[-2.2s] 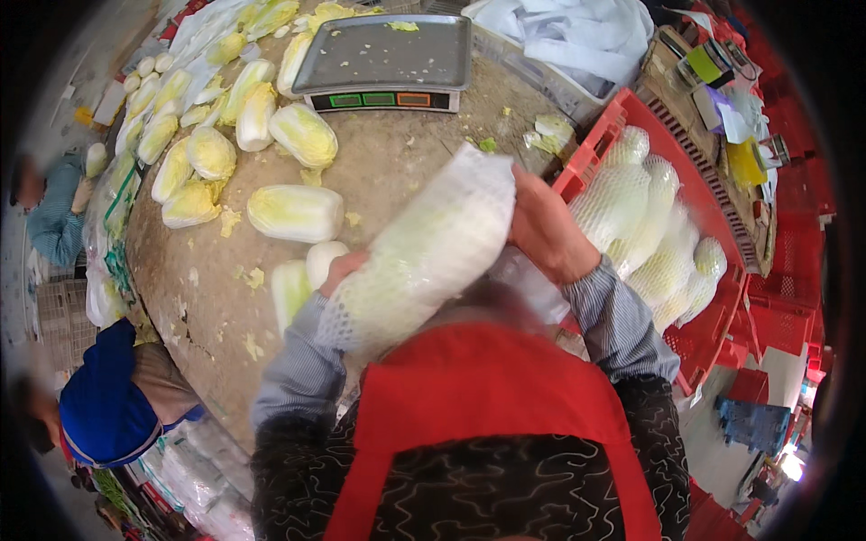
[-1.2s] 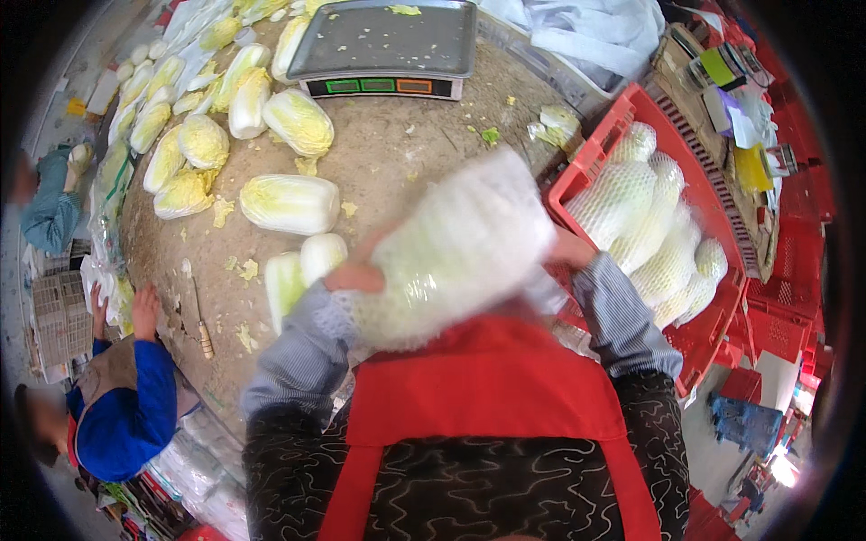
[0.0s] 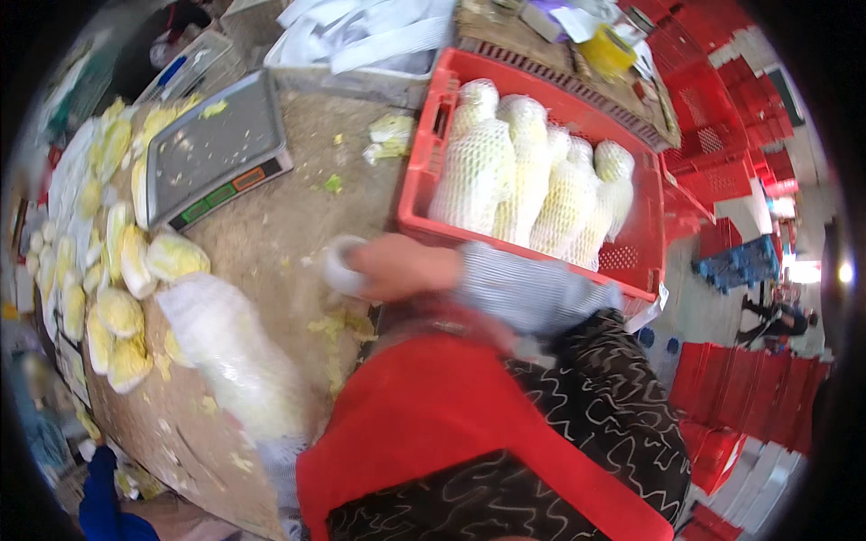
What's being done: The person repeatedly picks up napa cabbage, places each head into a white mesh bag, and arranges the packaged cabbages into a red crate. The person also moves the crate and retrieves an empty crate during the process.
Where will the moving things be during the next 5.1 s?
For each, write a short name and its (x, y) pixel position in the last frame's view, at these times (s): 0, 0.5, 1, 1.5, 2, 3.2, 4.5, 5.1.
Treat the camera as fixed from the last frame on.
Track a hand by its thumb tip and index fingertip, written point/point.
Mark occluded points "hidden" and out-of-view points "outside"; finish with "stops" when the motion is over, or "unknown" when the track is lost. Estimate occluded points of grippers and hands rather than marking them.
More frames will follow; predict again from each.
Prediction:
napa cabbage in white mesh sleeve: (233, 354) (389, 178) (680, 266) (616, 233) (614, 247) (626, 234) stops
roll of clear tape: (346, 265) (336, 239) (326, 215) stops
long strip of labels: hidden hidden hidden hidden hidden (637, 320) (583, 310) (561, 312)
left hand: (287, 388)/(269, 347) (389, 283)/(334, 187) (629, 234)/(646, 213) (590, 206)/(599, 193) (594, 214)/(605, 198) (633, 321)/(636, 306) (579, 312)/(575, 305) (544, 299)/(541, 288)
right hand: (364, 294)/(367, 275) (493, 228)/(444, 258) (701, 290)/(676, 266) (606, 254)/(637, 237) (613, 227)/(622, 205) (665, 260)/(662, 254) (598, 271)/(592, 269) (572, 272)/(563, 266)

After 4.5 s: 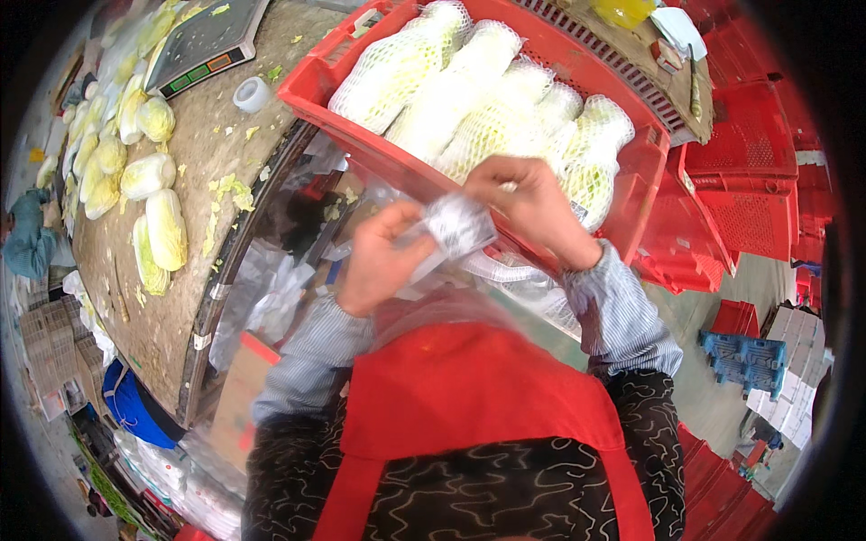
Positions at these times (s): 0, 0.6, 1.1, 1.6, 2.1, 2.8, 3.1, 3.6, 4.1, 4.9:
long strip of labels: (440, 241) (405, 230) (392, 202) (380, 192) (380, 192) (372, 174) (396, 196) (404, 177) (399, 203) (425, 187)
white printed label: hidden hidden hidden hidden (422, 46) (433, 13) stops
white printed label: hidden hidden hidden hidden (379, 185) (367, 151) (489, 29) stops
white printed label: hidden hidden hidden hidden hidden hidden (394, 175) (401, 149) (523, 57) (527, 76)
white printed label: hidden hidden hidden hidden hidden hidden hidden hidden (404, 202) (427, 178)
left hand: (432, 240)/(428, 227) (386, 203)/(381, 187) (357, 178)/(352, 168) (338, 178)/(332, 168) (346, 159)/(344, 152) (351, 141)/(348, 124) (377, 176)/(366, 168) (394, 154)/(383, 143) (397, 175)/(387, 164) (411, 179)/(410, 165)
right hand: (470, 192)/(468, 190) (422, 175)/(421, 170) (389, 154)/(386, 142) (349, 82)/(359, 62) (433, 20)/(427, 28) (375, 111)/(373, 116) (486, 14)/(494, 15) (424, 124)/(417, 128) (516, 70)/(529, 45) (475, 132)/(464, 128)

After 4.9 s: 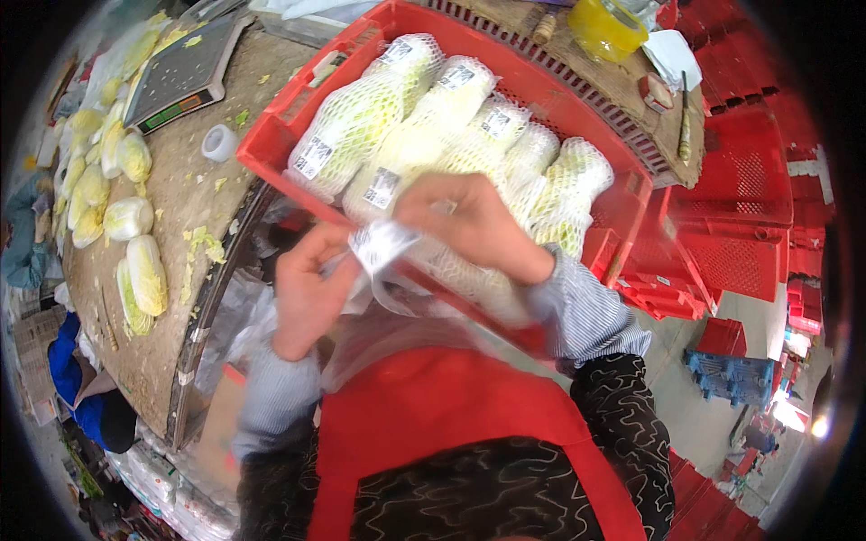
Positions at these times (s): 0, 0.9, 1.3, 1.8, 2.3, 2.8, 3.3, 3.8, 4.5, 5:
red plastic crate of cabbages: (453, 162) (453, 162) (453, 162) (453, 162) (453, 162) (453, 162) (453, 162) (481, 205) (446, 191) (440, 196)
long strip of labels: (379, 257) (389, 284) (457, 332) (621, 367) (647, 255) (652, 249) (677, 260) stops
white printed label: (383, 243) (493, 166) (529, 143) stops
white printed label: hidden (489, 178) (581, 166) stops
left hand: (358, 260)/(357, 247) (376, 282)/(363, 276) (467, 331)/(463, 313) (606, 377)/(624, 351) (545, 331)/(554, 310) (479, 98)/(447, 54) (430, 63)/(414, 19) (347, 60)/(323, 42) (332, 76)/(316, 65) (374, 68)/(358, 67)
right hand: (421, 213)/(412, 205) (523, 168)/(512, 173) (579, 159)/(603, 131) (668, 344)/(659, 335) (680, 240)/(683, 238) (679, 249)/(692, 260) (558, 181)/(587, 157) (590, 276)/(633, 256) (492, 436)/(495, 432) (610, 348)/(611, 331)

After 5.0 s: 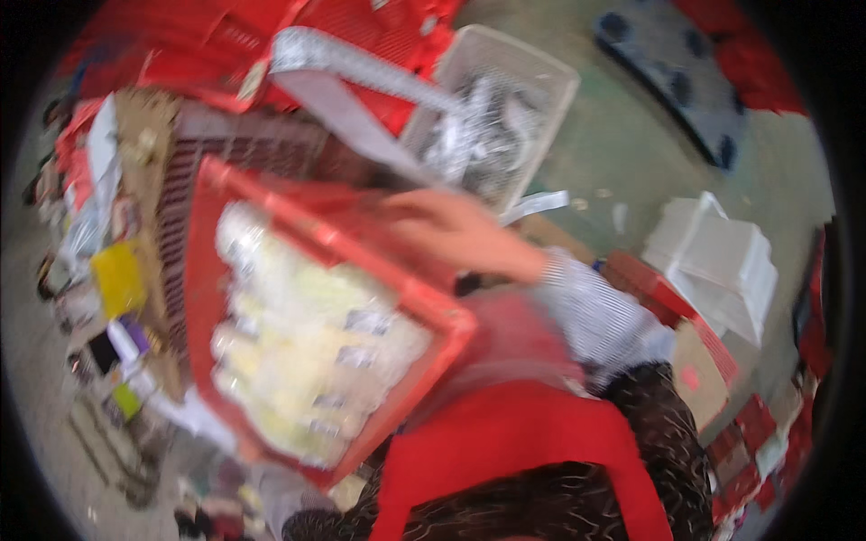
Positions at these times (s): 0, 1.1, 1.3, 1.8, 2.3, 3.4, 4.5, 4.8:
red plastic crate of cabbages: (318, 325) (427, 300) (560, 239) (709, 112) (736, 80) hidden hidden hidden
left hand: (231, 391)/(235, 390) (217, 379)/(232, 370) (208, 346)/(239, 344) outside/(449, 8) unknown
right hand: (398, 231)/(390, 202) (567, 155)/(544, 167) (738, 148)/(708, 139) unknown

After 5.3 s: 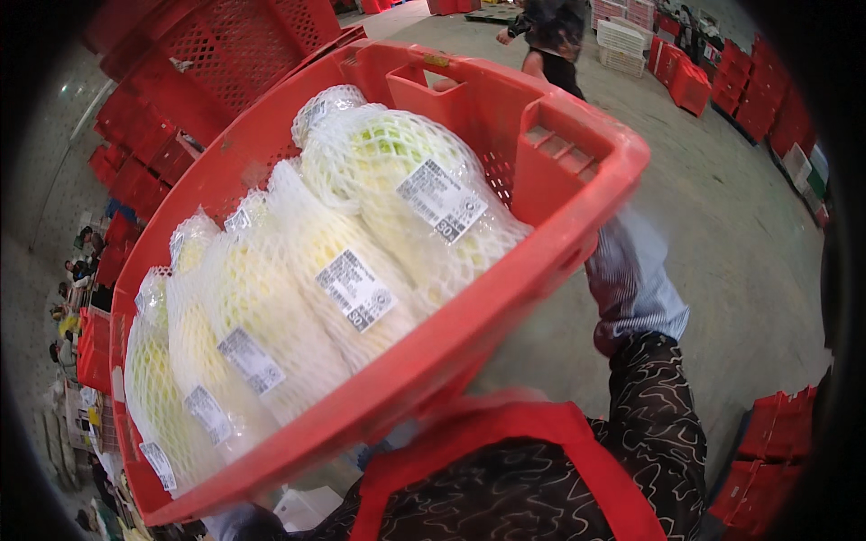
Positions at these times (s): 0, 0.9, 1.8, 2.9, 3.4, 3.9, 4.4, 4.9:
red plastic crate of cabbages: (352, 270) (360, 347) (351, 405) (372, 481) stops
left hand: (271, 410)/(280, 408) (431, 288)/(438, 292) (390, 464)/(398, 459) outside/(276, 540) (409, 530)/(416, 525) outside outside (292, 532)/(296, 533)
right hand: (524, 150)/(523, 157) (562, 216)/(562, 218) (522, 259)/(520, 255) (508, 348)/(506, 343) (510, 448)/(512, 445) (445, 501)/(448, 497) (401, 486)/(406, 485) (401, 489)/(409, 488)

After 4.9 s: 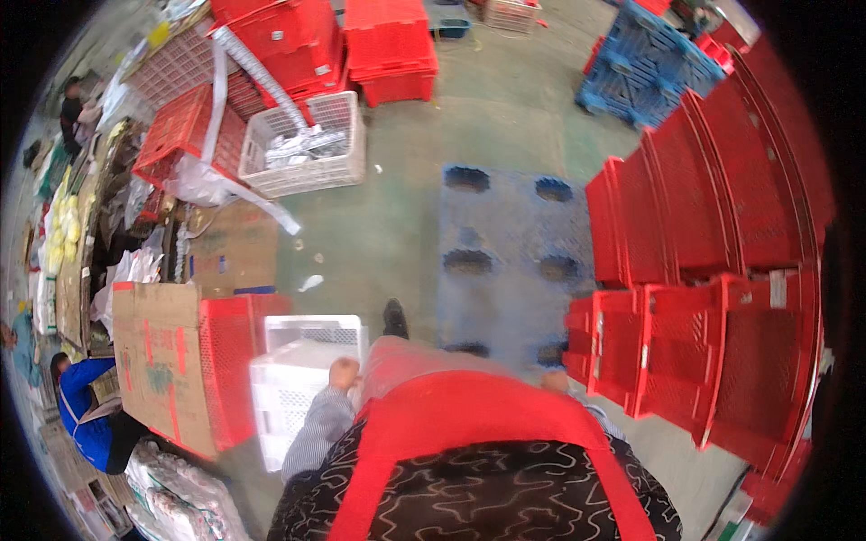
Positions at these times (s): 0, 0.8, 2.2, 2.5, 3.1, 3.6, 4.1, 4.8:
empty red plastic crate: hidden outside outside outside outside outside (152, 1) (163, 115)
left hand: (354, 359)/(354, 362) (104, 160)/(112, 163) (280, 56)/(278, 60) (278, 20)/(277, 23) outside outside (128, 50)/(147, 23) (132, 163)/(148, 157)
right hand: (531, 380)/(537, 383) (482, 267)/(487, 270) (355, 8)/(355, 12) outside outside unknown

